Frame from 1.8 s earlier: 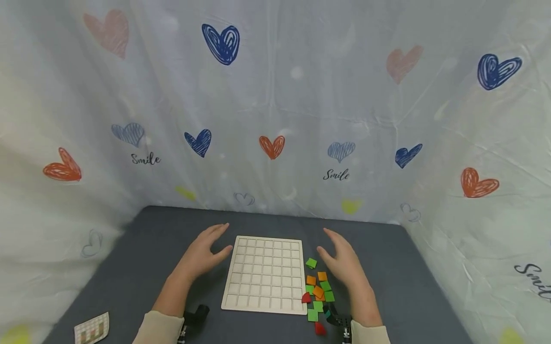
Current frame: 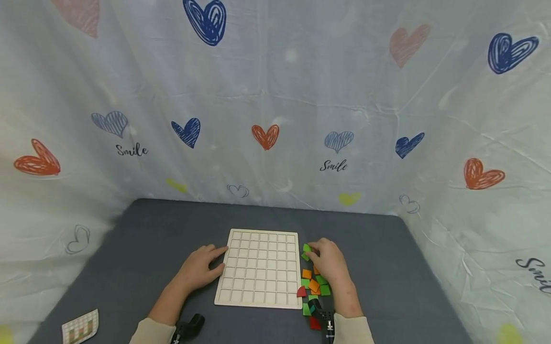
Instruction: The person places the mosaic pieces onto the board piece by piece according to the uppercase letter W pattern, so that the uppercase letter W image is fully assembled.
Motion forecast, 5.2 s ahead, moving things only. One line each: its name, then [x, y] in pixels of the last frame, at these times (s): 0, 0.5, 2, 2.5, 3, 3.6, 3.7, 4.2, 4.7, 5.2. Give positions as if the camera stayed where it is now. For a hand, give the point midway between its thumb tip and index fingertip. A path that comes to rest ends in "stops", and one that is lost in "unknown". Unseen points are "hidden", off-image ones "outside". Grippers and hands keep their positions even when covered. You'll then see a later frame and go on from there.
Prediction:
green square tile: [307, 248] [294, 246] [282, 255] stops
orange square tile: [318, 270] [318, 270] [318, 270] [318, 270] [318, 269] [318, 264] [319, 263] [315, 249] [291, 258] [282, 267]
right hand: [304, 250] [292, 249] [288, 252] [314, 254] [317, 270] [318, 265] [318, 264] [314, 253] [289, 260] [280, 270]

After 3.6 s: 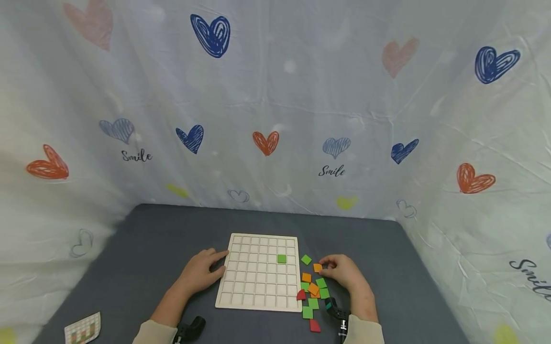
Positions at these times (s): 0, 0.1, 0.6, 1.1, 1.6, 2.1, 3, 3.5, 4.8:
orange square tile: [318, 268] [319, 266] [314, 252] [291, 261] [282, 270] stops
right hand: [317, 269] [318, 267] [314, 256] [289, 263] [280, 273] [280, 274] [281, 267] [304, 259] [299, 263]

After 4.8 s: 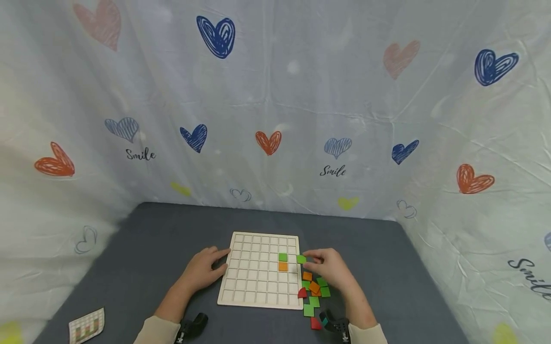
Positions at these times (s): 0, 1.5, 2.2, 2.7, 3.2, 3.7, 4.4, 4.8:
green square tile: [301, 259] [282, 277] stops
red quarter-circle tile: [302, 293] [302, 293] [302, 293] [302, 293] [302, 292] [296, 287] [297, 286] [286, 282]
right hand: [300, 261] [282, 281] [282, 278] [294, 271] [301, 293] [297, 292] [295, 290] [284, 288]

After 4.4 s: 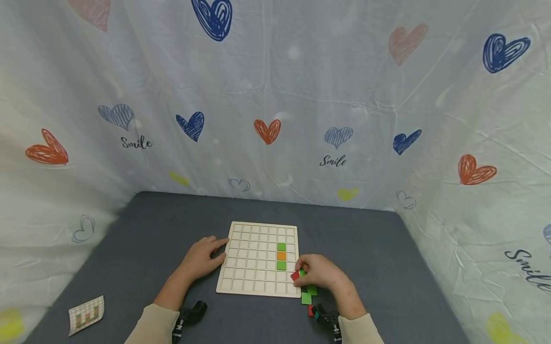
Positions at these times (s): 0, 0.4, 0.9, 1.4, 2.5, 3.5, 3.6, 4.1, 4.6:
red quarter-circle tile: [295, 276] [285, 272] [280, 275] stops
green square tile: hidden hidden hidden hidden hidden [319, 270] [318, 267] [318, 259] [306, 248]
right hand: [293, 280] [283, 278] [278, 281] [280, 278] [276, 277] [317, 268] [317, 267] [317, 261] [305, 252]

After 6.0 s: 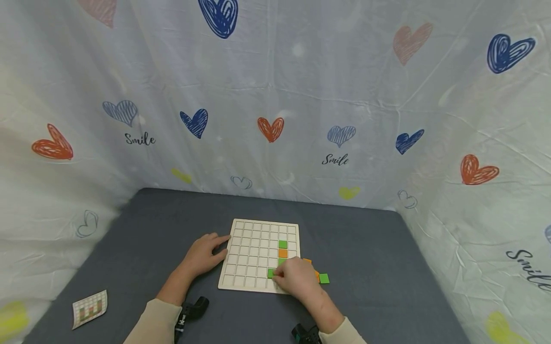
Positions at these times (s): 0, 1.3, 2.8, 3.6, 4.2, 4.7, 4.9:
orange square tile: [308, 261] [307, 262] [309, 247] [270, 263] [261, 275] stops
right hand: [273, 280] [305, 262] [308, 250] [271, 266] [259, 276] [261, 274] [270, 266]

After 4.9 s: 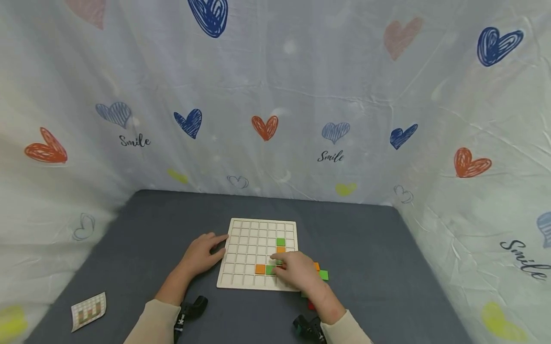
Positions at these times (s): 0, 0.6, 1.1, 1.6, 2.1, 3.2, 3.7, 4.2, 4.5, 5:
green square tile: [304, 266] [304, 266] [303, 263] [291, 249] [260, 259] stops
orange square tile: [316, 266] [316, 266] [316, 266] [316, 266] [316, 266] [316, 266] [314, 265] [312, 265] [311, 264] [310, 251]
right hand: [268, 265] [302, 261] [303, 265] [290, 251] [260, 261] [259, 261] [286, 252] [309, 266] [312, 268] [309, 253]

